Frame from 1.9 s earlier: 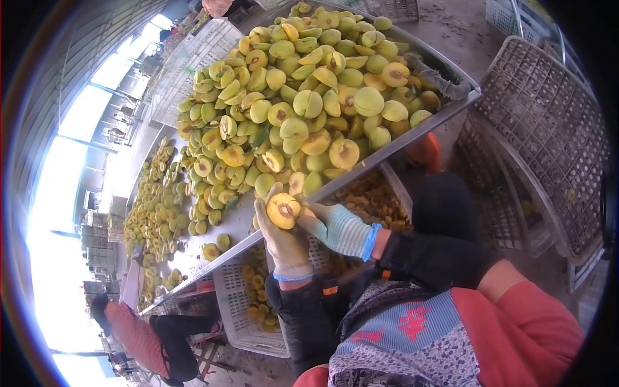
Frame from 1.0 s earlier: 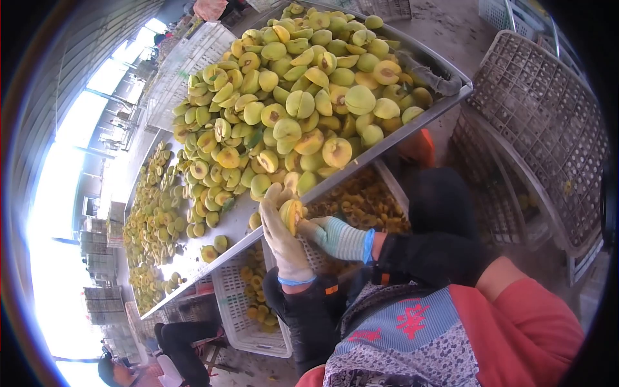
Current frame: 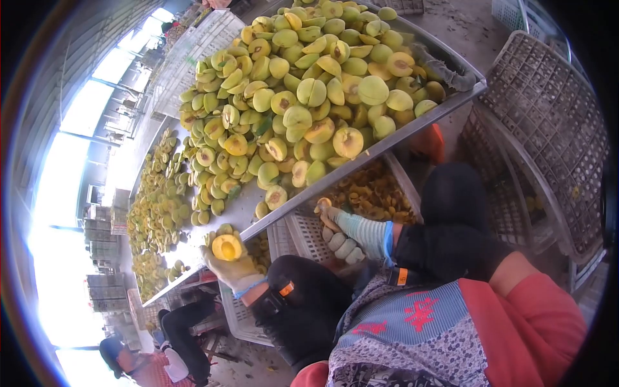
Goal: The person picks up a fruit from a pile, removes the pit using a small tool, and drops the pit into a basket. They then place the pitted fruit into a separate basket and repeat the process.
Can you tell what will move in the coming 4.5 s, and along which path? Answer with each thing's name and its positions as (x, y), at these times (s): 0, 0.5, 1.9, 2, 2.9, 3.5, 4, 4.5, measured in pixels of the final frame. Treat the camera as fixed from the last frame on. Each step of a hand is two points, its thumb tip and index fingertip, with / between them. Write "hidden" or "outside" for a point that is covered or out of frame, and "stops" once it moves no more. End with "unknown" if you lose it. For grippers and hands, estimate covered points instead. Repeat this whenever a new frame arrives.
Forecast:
small pitting tool: (323, 212) (312, 196) hidden hidden (313, 201) (294, 201) (306, 207) (311, 216)
yellow-green peach half: (268, 173) (268, 167) (305, 207) (305, 208) hidden hidden hidden hidden
yellow peach half: hidden hidden hidden hidden (277, 196) (275, 186) (295, 202) (302, 207)
left hand: (206, 242)/(212, 233) (270, 164)/(257, 160) (274, 187)/(304, 193) (274, 187)/(302, 195) (234, 192)/(226, 206) (262, 185)/(262, 177) (267, 188)/(287, 180) (275, 187)/(302, 192)
right hand: (322, 209)/(328, 237) (315, 199)/(319, 225) (306, 222)/(310, 240) (307, 221)/(317, 246) (315, 202)/(322, 230) (298, 204)/(301, 206) (303, 211)/(310, 216) (306, 217)/(310, 233)

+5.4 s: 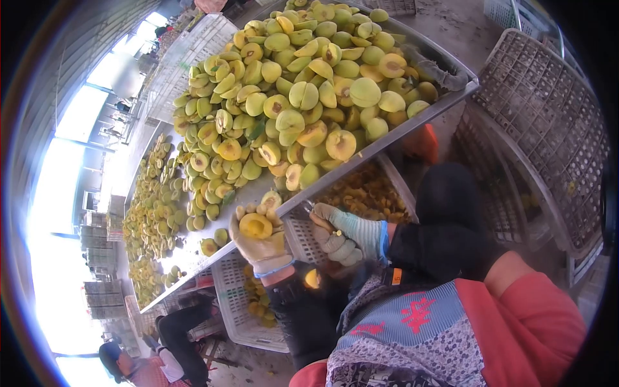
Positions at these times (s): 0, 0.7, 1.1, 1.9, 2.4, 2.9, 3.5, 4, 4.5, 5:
small pitting tool: (315, 215) (304, 191) (303, 208) (304, 218) (311, 218) (319, 217) (307, 196) (296, 206) (303, 210) (303, 225)
yellow-green peach half: (271, 200) (272, 192) (290, 208) (299, 210) (304, 211) (254, 233) hidden hidden hidden hidden
yellow peach half: hidden hidden hidden hidden hidden hidden (250, 167) (284, 201) (292, 207) (296, 216)
peach pit: hidden hidden hidden hidden hidden hidden hidden (289, 202) (295, 208) (299, 219)
left hand: (231, 214)/(242, 212) (278, 185)/(263, 187) (264, 193)/(285, 189) (271, 191)/(295, 193) (279, 192)/(303, 196) (227, 221)/(236, 218) (262, 168)/(246, 163) (269, 188)/(284, 176) (264, 193)/(288, 186) (270, 196)/(295, 200)
right hand: (313, 205)/(327, 239) (305, 197)/(309, 214) (300, 211)/(304, 220) (303, 221)/(301, 238) (308, 216)/(324, 249) (319, 207)/(330, 236) (308, 200)/(317, 226) (295, 211)/(299, 214) (301, 213)/(303, 221) (298, 226)/(298, 242)

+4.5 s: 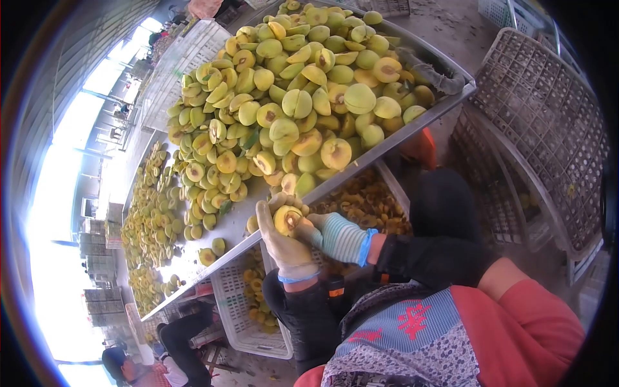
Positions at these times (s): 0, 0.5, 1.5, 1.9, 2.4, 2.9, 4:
small pitting tool: (299, 222) (300, 236) (292, 241) (288, 243) (310, 229) (302, 217) (300, 226)
yellow peach half: (287, 220) (292, 229) (299, 228) (272, 234) hidden hidden hidden
yellow-green peach half: (252, 224) (252, 224) (252, 224) (252, 224) (252, 224) (258, 207) (291, 216)
peach pit: (291, 221) (295, 231) (292, 235) (291, 237) hidden hidden hidden
left hand: (259, 206)/(283, 198) (265, 208)/(290, 212) (278, 198)/(300, 214) (251, 215)/(266, 221) (215, 235)/(212, 240) (269, 202)/(254, 198) (262, 200)/(289, 201)
right hand: (297, 225)/(300, 232) (295, 237)/(295, 253) (304, 229)/(324, 259) (296, 237)/(319, 270) (316, 235)/(320, 225) (304, 227)/(308, 213) (294, 229)/(300, 240)

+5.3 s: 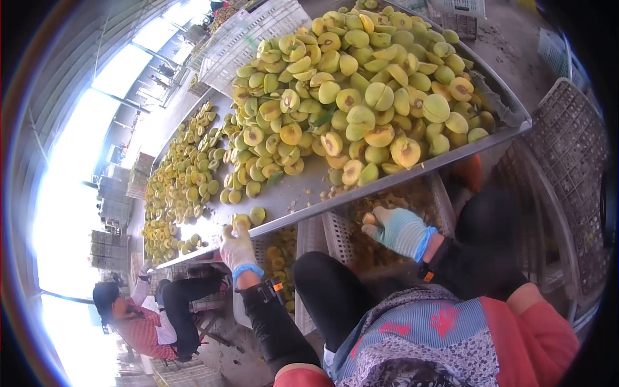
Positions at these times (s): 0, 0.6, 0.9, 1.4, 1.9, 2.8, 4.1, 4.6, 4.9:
small pitting tool: (368, 219) (349, 206) (350, 205) (349, 215) (353, 217) (360, 221) (359, 193) (351, 213) (356, 214)
green peach half: (257, 216) (306, 190) (339, 200) (343, 205) (346, 213) hidden hidden hidden hidden
yellow-green peach half: hidden (236, 223) (236, 223) (236, 223) (236, 223) (236, 223) (335, 196) (339, 205) (342, 210)
left hand: (241, 222)/(231, 229) (292, 177)/(303, 172) (316, 181)/(340, 178) (321, 187)/(344, 189) (327, 186)/(352, 202) (238, 230)/(230, 237) (308, 183)/(332, 169) (311, 186)/(337, 185) (321, 184)/(343, 197)
right hand: (366, 228)/(379, 222) (346, 213)/(349, 209) (348, 209)/(346, 208) (345, 217)/(344, 228) (345, 224)/(347, 240) (360, 218)/(366, 242) (351, 200)/(348, 197) (345, 215)/(346, 224) (347, 220)/(356, 247)

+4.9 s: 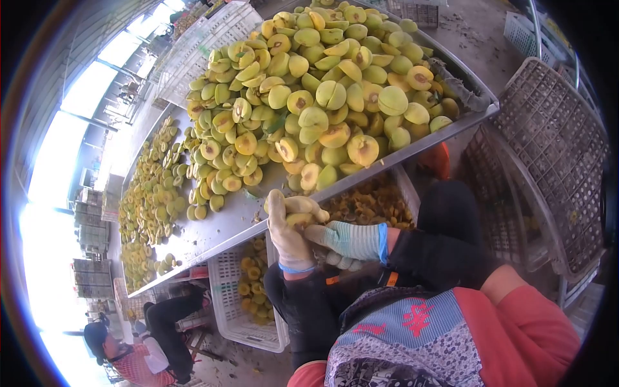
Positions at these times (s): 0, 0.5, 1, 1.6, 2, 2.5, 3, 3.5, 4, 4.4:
small pitting tool: (316, 221) (326, 221) (314, 213) (310, 218) (307, 224) (312, 226) (317, 227) (322, 228) (303, 201) (296, 201)
yellow-green peach half: (213, 242) (213, 242) (284, 196) (287, 212) (291, 217) (312, 204) hidden hidden hidden hidden
left hand: (273, 195)/(298, 206) (208, 235)/(216, 236) (285, 186)/(277, 182) (254, 200)/(279, 196) (254, 205)/(288, 200) (268, 200)/(305, 212) (265, 185)/(299, 196) (190, 250)/(193, 252) (186, 177)/(187, 178) (203, 164)/(203, 166)
right hand: (305, 230)/(319, 255) (325, 216)/(332, 245) (314, 216)/(316, 226) (304, 221)/(309, 223) (302, 228)/(308, 232) (321, 229)/(319, 230) (333, 219)/(337, 241) (319, 223)/(329, 246) (297, 202)/(312, 224) (290, 204)/(303, 226)

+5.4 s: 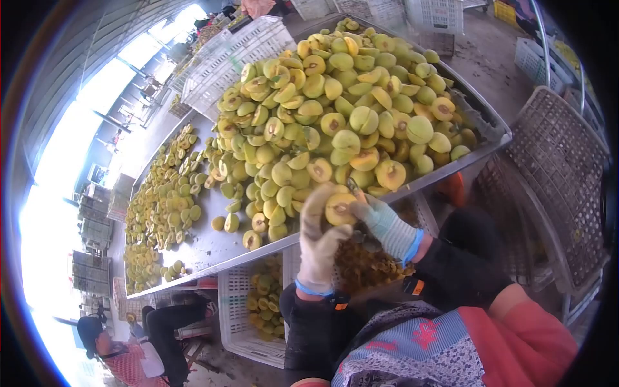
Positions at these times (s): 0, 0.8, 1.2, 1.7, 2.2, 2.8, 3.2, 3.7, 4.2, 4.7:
small pitting tool: (357, 193) (335, 233) (338, 235) (333, 235) (336, 243) (337, 260) (355, 248) (351, 239) (350, 249) (358, 254)
yellow peach half: (340, 208) (320, 231) (323, 228) (326, 230) (334, 234) (329, 245) (250, 271) hidden hidden hidden
yellow-green peach half: (251, 239) (251, 239) (251, 239) (251, 239) (251, 239) (251, 239) (251, 239) (256, 230) (288, 248) (322, 264)
peach pit: (342, 208) (326, 229) (328, 229) (329, 232) (335, 238) (329, 251) (353, 238) (346, 231) (349, 244) (357, 244)
left hand: (338, 222)/(331, 194) (296, 217)/(312, 204) (300, 219)/(317, 207) (310, 221)/(319, 211) (311, 212)/(332, 221) (304, 220)/(318, 232) (225, 261)/(234, 257) (264, 228)/(249, 227) (281, 234)/(278, 233) (297, 249)/(311, 238)
right hand: (351, 201)/(345, 208) (333, 239)/(335, 242) (334, 240)/(337, 242) (338, 237)/(335, 264) (331, 245)/(331, 264) (336, 252)/(351, 283) (354, 236)/(358, 269) (345, 243)/(349, 258) (349, 250)/(352, 252) (355, 260)/(351, 276)

